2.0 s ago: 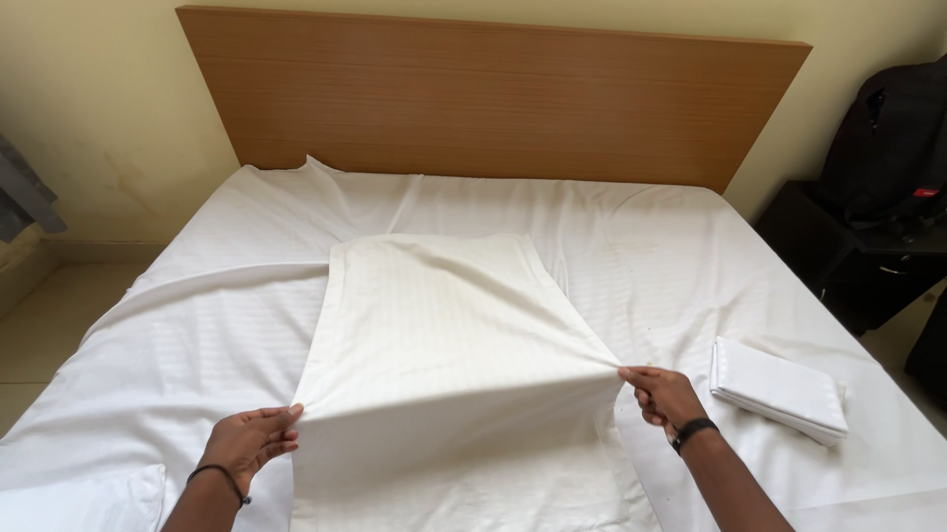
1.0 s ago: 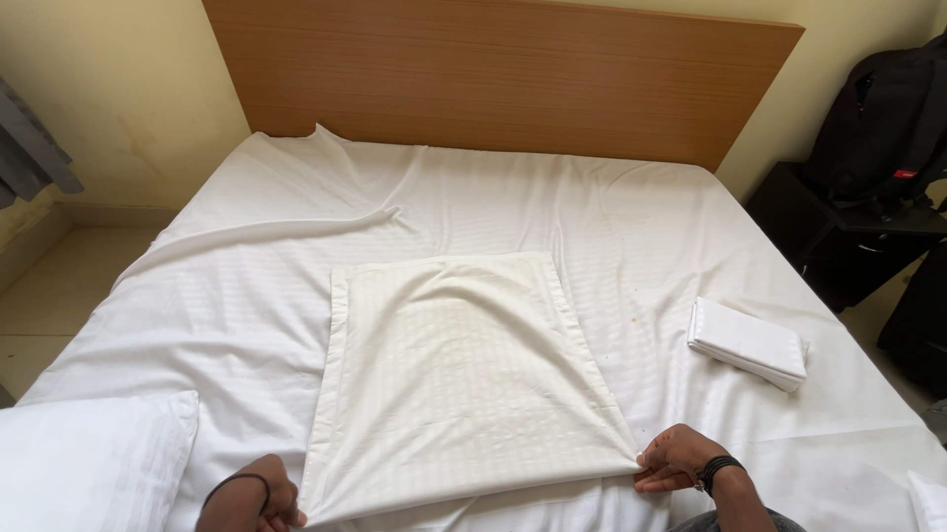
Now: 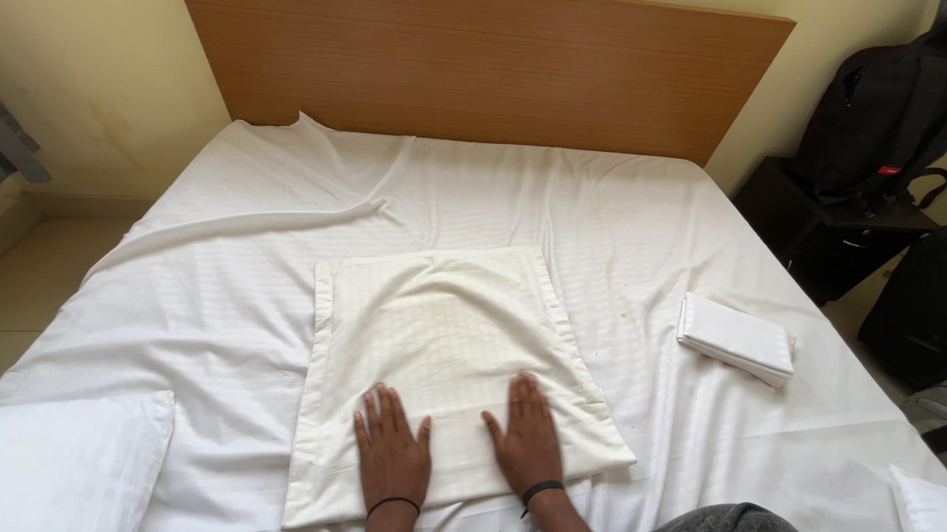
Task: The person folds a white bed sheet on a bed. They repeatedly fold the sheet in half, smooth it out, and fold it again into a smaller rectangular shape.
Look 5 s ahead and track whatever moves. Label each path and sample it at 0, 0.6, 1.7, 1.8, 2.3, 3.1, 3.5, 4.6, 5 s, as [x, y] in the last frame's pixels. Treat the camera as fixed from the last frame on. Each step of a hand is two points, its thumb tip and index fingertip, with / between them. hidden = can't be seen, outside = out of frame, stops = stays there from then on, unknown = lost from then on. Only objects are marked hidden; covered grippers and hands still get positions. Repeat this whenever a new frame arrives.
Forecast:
cream-white striped sheet: [447, 380] [447, 380] [447, 380] [447, 380] [447, 380] [443, 371] [442, 371] [453, 412] [454, 428]
left hand: [428, 420]/[386, 390] [404, 404]/[357, 381] [453, 391]/[426, 354] [469, 399]/[451, 356] [408, 367]/[373, 333] [308, 357]/[302, 368] [306, 356]/[298, 362] [295, 458]/[283, 476] [287, 495]/[278, 506]
right hand: [483, 414]/[515, 377] [505, 407]/[538, 368] [484, 395]/[497, 356] [443, 414]/[443, 370] [502, 356]/[529, 324] [567, 330]/[573, 335] [572, 326]/[574, 327] [617, 413]/[622, 421] [621, 450]/[631, 453]

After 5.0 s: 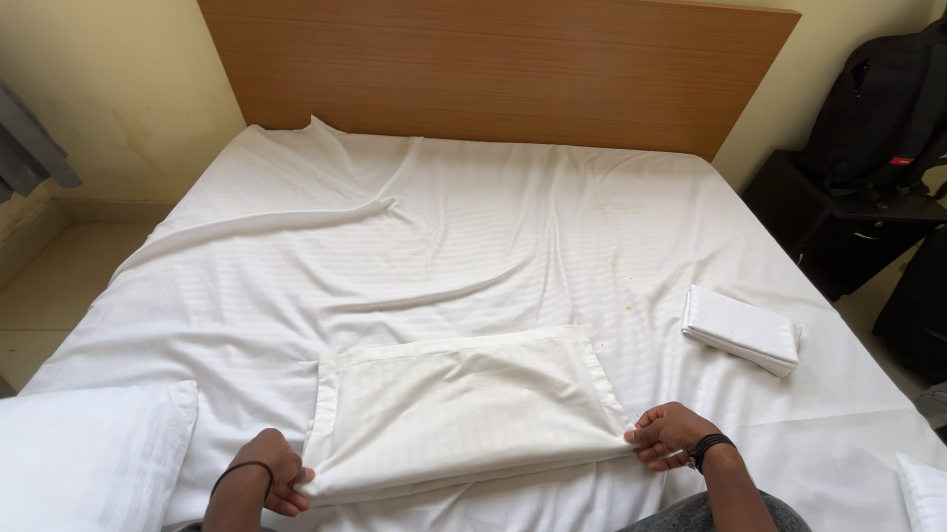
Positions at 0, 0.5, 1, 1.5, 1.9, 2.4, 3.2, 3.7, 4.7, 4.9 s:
left hand: [308, 470]/[299, 481] [297, 435]/[293, 432] [465, 430]/[448, 390] [393, 401]/[353, 383] [471, 414]/[454, 379] [412, 389]/[377, 367] [431, 382]/[404, 353] [457, 394]/[418, 366] [425, 403]/[389, 381] [425, 403]/[389, 381]
right hand: [626, 431]/[636, 435] [609, 407]/[621, 405] [444, 425]/[464, 389] [539, 388]/[581, 360] [468, 419]/[472, 377] [524, 374]/[552, 347] [526, 376]/[539, 347] [515, 398]/[533, 367] [593, 376]/[602, 379] [603, 371]/[609, 374]

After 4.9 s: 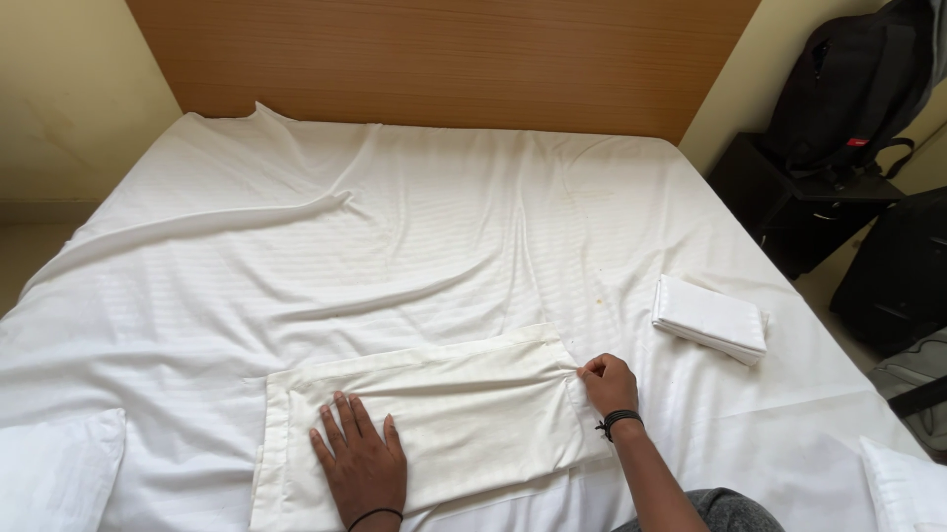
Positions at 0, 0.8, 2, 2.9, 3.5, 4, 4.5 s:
left hand: [389, 421]/[348, 399] [387, 417]/[347, 394] [280, 369]/[274, 382] [407, 387]/[375, 353] [427, 402]/[385, 366] [452, 427]/[426, 387] [381, 419]/[323, 402]
right hand: [576, 371]/[583, 374] [574, 394]/[590, 397] [559, 334]/[566, 340] [491, 370]/[524, 333] [474, 396]/[501, 360] [453, 432]/[464, 383] [507, 398]/[547, 364]

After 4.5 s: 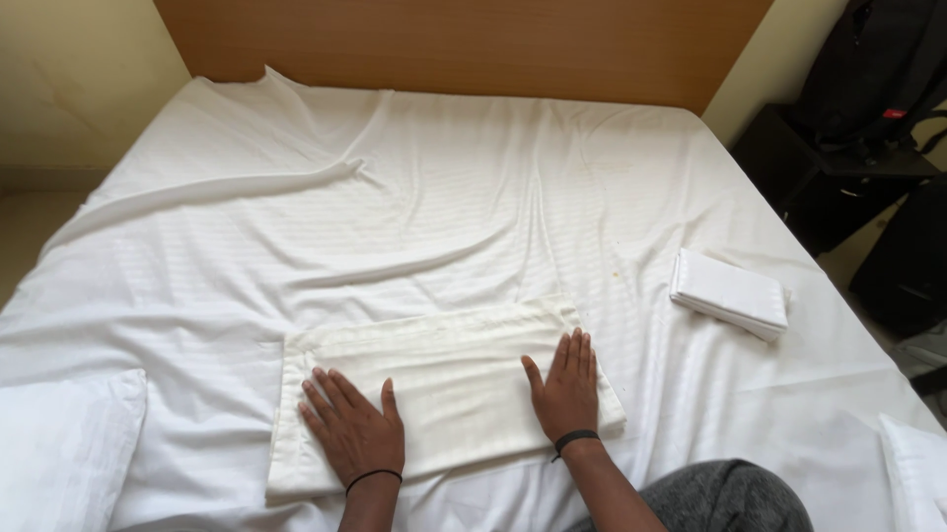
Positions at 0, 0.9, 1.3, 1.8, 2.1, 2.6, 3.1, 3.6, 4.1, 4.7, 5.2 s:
cream-white striped sheet: [441, 393] [441, 393] [447, 392] [446, 376] [454, 350] [470, 339] [470, 344] [467, 383] [471, 393] [471, 373] [469, 358]
left hand: [395, 380]/[339, 362] [384, 382]/[336, 354] [297, 457]/[276, 443] [298, 410]/[273, 384] [234, 374]/[262, 351] [275, 352]/[273, 333] [299, 314]/[290, 327] [328, 367]/[305, 401] [317, 433]/[298, 430] [304, 400]/[308, 393] [331, 355]/[313, 362]
right hand: [519, 364]/[560, 333] [539, 361]/[577, 327] [599, 409]/[627, 405] [606, 379]/[614, 365] [676, 344]/[658, 323] [694, 325]/[688, 314] [638, 279]/[640, 283] [595, 352]/[619, 370] [634, 423]/[642, 407] [654, 373]/[648, 363] [611, 330]/[621, 333]

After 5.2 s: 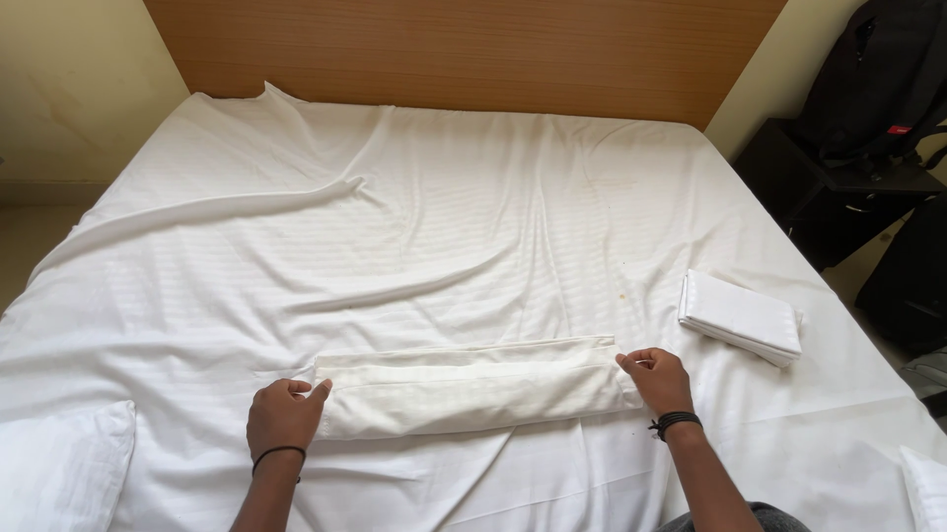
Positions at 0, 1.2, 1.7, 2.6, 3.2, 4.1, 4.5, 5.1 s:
cream-white striped sheet: [471, 389] [471, 356] [468, 352] [473, 372] stops
left hand: [327, 388]/[308, 394] [315, 333]/[309, 344] [333, 343]/[315, 348] [391, 377]/[356, 344] [476, 403]/[462, 361] [455, 394]/[425, 356] [472, 403]/[455, 359] [431, 373]/[392, 338]
right hand: [619, 358]/[628, 361] [615, 327]/[615, 335] [595, 337]/[617, 329] [537, 367]/[575, 333] [459, 404]/[476, 359] [504, 389]/[530, 340] [480, 393]/[500, 349] [481, 378]/[509, 332]

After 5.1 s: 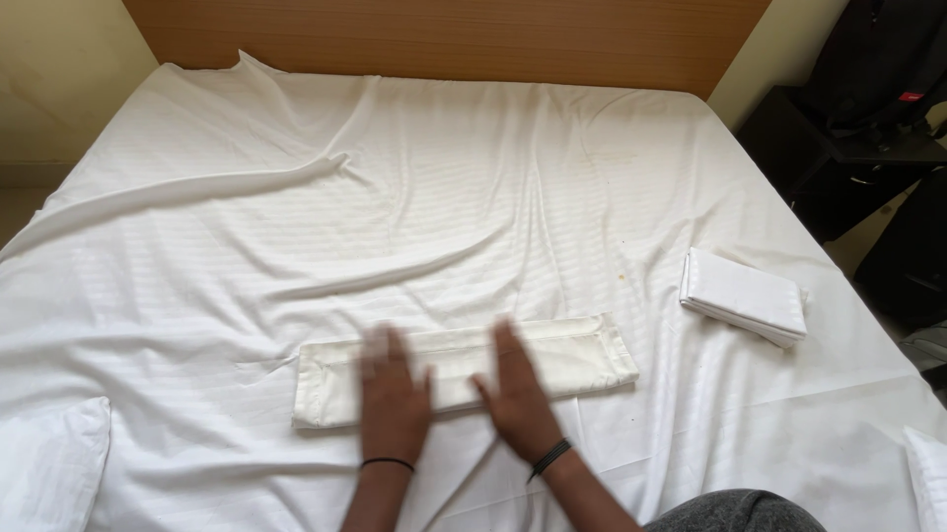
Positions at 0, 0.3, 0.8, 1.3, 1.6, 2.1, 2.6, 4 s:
cream-white striped sheet: [463, 371] [463, 371] [463, 371] [473, 390] [464, 371] [469, 394] [459, 396] [456, 401]
left hand: [426, 368]/[384, 332] [464, 381]/[448, 340] [328, 383]/[310, 345] [310, 424]/[325, 407] [308, 391]/[307, 371] [315, 369]/[294, 391] [299, 388]/[282, 399] [379, 389]/[328, 357]
right hand: [478, 374]/[507, 324] [471, 385]/[488, 340] [572, 373]/[604, 327] [622, 391]/[613, 356] [638, 351]/[638, 339] [615, 337]/[633, 339] [615, 345]/[625, 330] [517, 380]/[562, 336]

